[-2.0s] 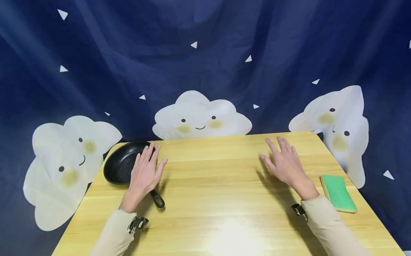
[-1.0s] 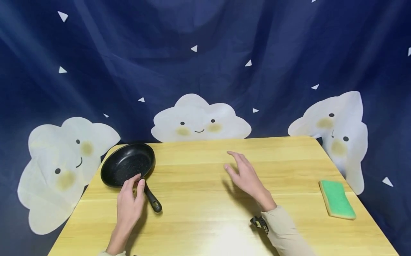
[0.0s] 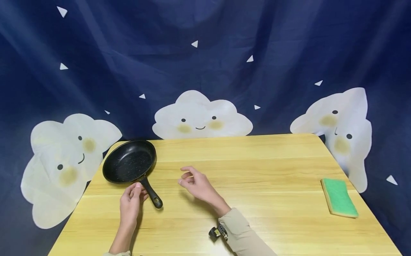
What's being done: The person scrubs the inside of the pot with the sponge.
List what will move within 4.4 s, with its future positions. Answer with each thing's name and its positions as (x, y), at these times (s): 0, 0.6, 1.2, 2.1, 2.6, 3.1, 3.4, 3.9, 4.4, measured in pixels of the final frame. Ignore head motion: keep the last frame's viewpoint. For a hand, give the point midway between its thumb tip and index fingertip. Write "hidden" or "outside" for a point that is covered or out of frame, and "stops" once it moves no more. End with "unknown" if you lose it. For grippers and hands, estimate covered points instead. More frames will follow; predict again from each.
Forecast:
black frying pan: (130, 163) (130, 163) (130, 163) (134, 162) (148, 158) (159, 156) (165, 156) (179, 156) (195, 155)
left hand: (136, 184) (141, 183) (142, 183) (143, 185) (154, 184) (163, 184) (168, 185) (182, 186) (198, 186)
right hand: (177, 176) (161, 195) (153, 201) (148, 207) (157, 208) (165, 208) (170, 210) (182, 212) (197, 213)

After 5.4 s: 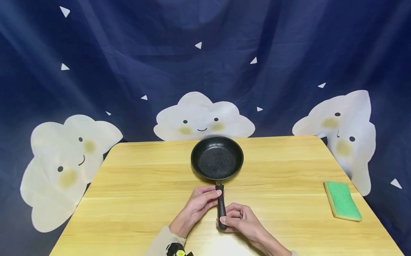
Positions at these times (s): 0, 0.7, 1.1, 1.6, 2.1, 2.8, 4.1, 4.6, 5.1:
green and yellow sponge: (342, 201) (342, 201) (342, 201) (342, 201) (342, 201) (342, 201) (341, 199) (325, 192) (293, 179)
right hand: (219, 219) (220, 218) (235, 212) (259, 194) (283, 184) (318, 179) (336, 193) (320, 185) (287, 174)

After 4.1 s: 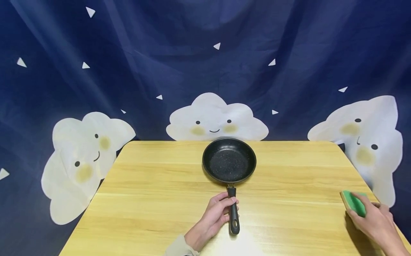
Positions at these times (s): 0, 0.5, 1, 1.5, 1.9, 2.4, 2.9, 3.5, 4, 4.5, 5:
green and yellow sponge: (362, 210) (345, 201) (310, 185) (278, 170) (262, 163) (247, 158) (240, 163) (237, 169) (235, 171) (231, 174) (228, 174)
right hand: (355, 202) (339, 193) (303, 180) (273, 168) (258, 162) (242, 157) (235, 164) (234, 170) (232, 172) (227, 174) (224, 174)

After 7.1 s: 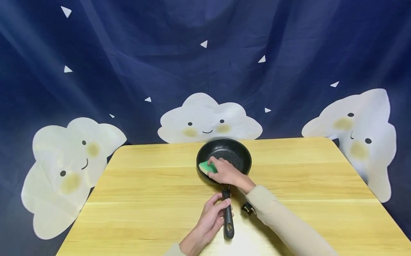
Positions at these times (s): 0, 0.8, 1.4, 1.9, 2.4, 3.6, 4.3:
green and yellow sponge: (211, 170) (211, 161) (214, 158) (218, 157) (224, 156) (229, 161) (228, 165)
right hand: (207, 169) (207, 161) (210, 160) (216, 159) (221, 158) (228, 165) (227, 169)

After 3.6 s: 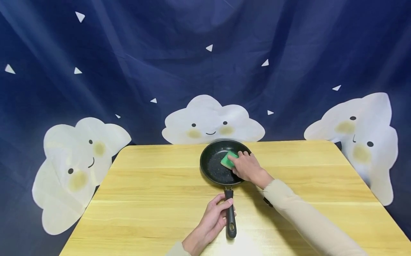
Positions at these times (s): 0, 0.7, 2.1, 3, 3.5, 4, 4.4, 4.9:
green and yellow sponge: (232, 162) (230, 166) (223, 172) (219, 174) (217, 175) (214, 172) (212, 169) (211, 167)
right hand: (231, 165) (229, 169) (222, 174) (215, 175) (214, 174) (210, 170) (208, 167) (206, 165)

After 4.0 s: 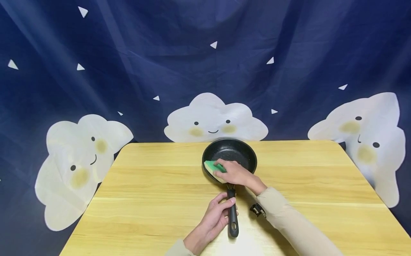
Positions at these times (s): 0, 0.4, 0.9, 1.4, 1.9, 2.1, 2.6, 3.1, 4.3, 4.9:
green and yellow sponge: (216, 171) (214, 168) (213, 166) (213, 163) (213, 160) (214, 158) (216, 155) (220, 150) (229, 150) (230, 151)
right hand: (212, 169) (210, 166) (209, 164) (208, 160) (208, 156) (209, 154) (212, 153) (218, 152) (229, 153) (230, 155)

